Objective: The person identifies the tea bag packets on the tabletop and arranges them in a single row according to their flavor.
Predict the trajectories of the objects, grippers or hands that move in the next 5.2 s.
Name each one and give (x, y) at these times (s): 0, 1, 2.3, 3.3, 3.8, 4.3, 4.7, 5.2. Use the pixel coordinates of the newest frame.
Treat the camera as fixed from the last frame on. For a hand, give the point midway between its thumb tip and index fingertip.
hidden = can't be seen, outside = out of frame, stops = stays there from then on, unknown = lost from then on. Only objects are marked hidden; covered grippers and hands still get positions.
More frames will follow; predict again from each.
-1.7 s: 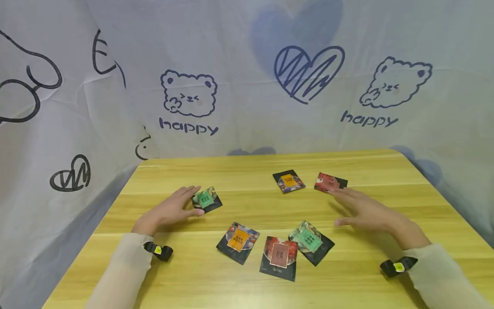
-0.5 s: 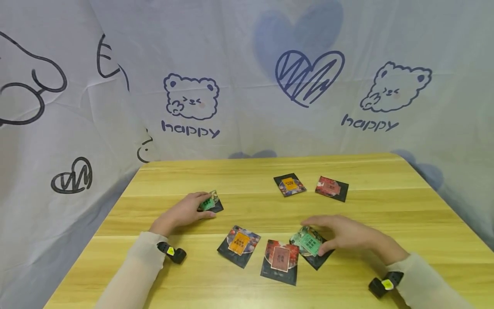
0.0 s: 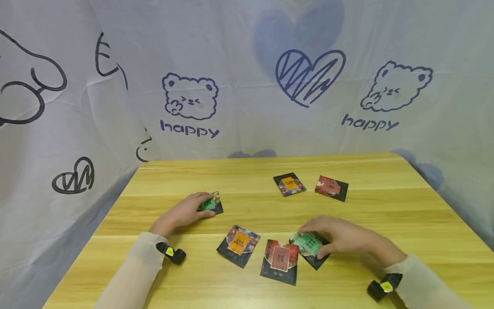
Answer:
green-label tea bag packet: (312, 246) (312, 247) (317, 238) (310, 224) (302, 219) (291, 216) (283, 214) (271, 212)
right hand: (301, 239) (302, 244) (306, 235) (299, 223) (290, 217) unknown

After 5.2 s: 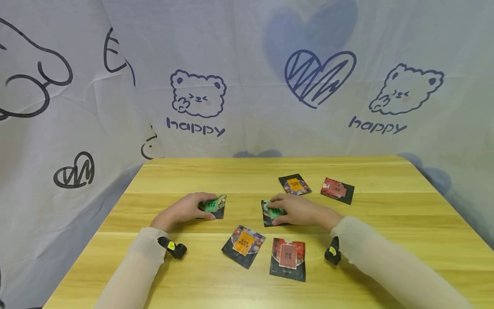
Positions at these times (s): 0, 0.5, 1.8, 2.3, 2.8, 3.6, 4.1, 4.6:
green-label tea bag packet: (276, 213) (267, 211) (249, 207) (245, 207) (244, 207) stops
right hand: (266, 211) (257, 210) (238, 205) (235, 204) (233, 204) stops

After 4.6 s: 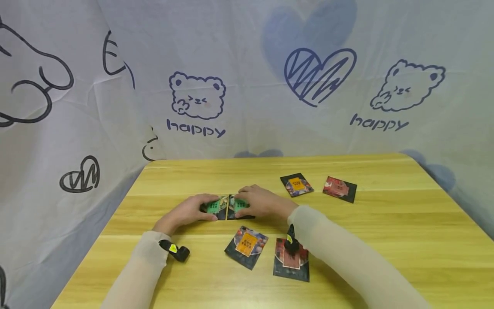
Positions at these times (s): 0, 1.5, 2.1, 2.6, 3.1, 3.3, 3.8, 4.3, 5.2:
right hand: (233, 203) (248, 226) (265, 243) (275, 244) (277, 250) (277, 252) (278, 254) stops

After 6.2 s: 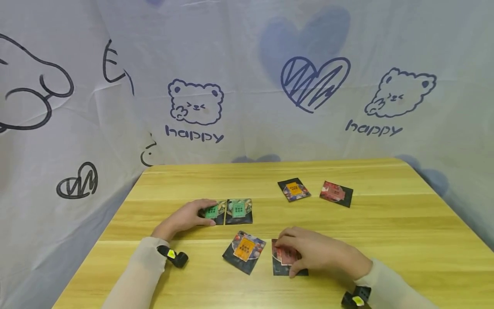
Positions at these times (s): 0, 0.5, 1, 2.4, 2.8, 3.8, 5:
red-label tea bag packet: (289, 257) (289, 250) (289, 249) (287, 233) (284, 228) (275, 218) (266, 210)
right hand: (276, 254) (277, 247) (277, 244) (275, 229) (272, 224) (263, 215) (255, 208)

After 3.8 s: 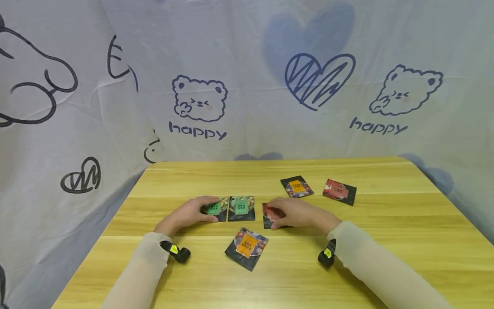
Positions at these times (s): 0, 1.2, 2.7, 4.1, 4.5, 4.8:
red-label tea bag packet: (278, 215) (269, 207) stops
right hand: (265, 212) (258, 206) (281, 196) (319, 185) (321, 190) (325, 192)

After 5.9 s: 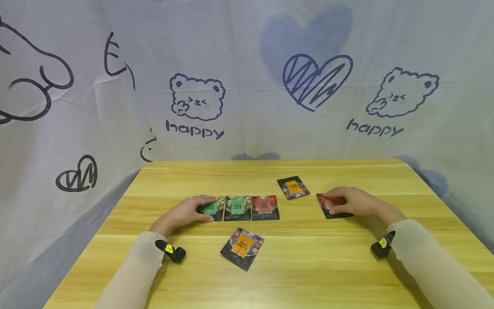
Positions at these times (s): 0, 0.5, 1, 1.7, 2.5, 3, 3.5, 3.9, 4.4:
red-label tea bag packet: (334, 204) (332, 207) (324, 211) (313, 213) (301, 209) (295, 208) stops
right hand: (319, 201) (318, 204) (310, 207) (299, 209) (286, 206) (281, 205) unknown

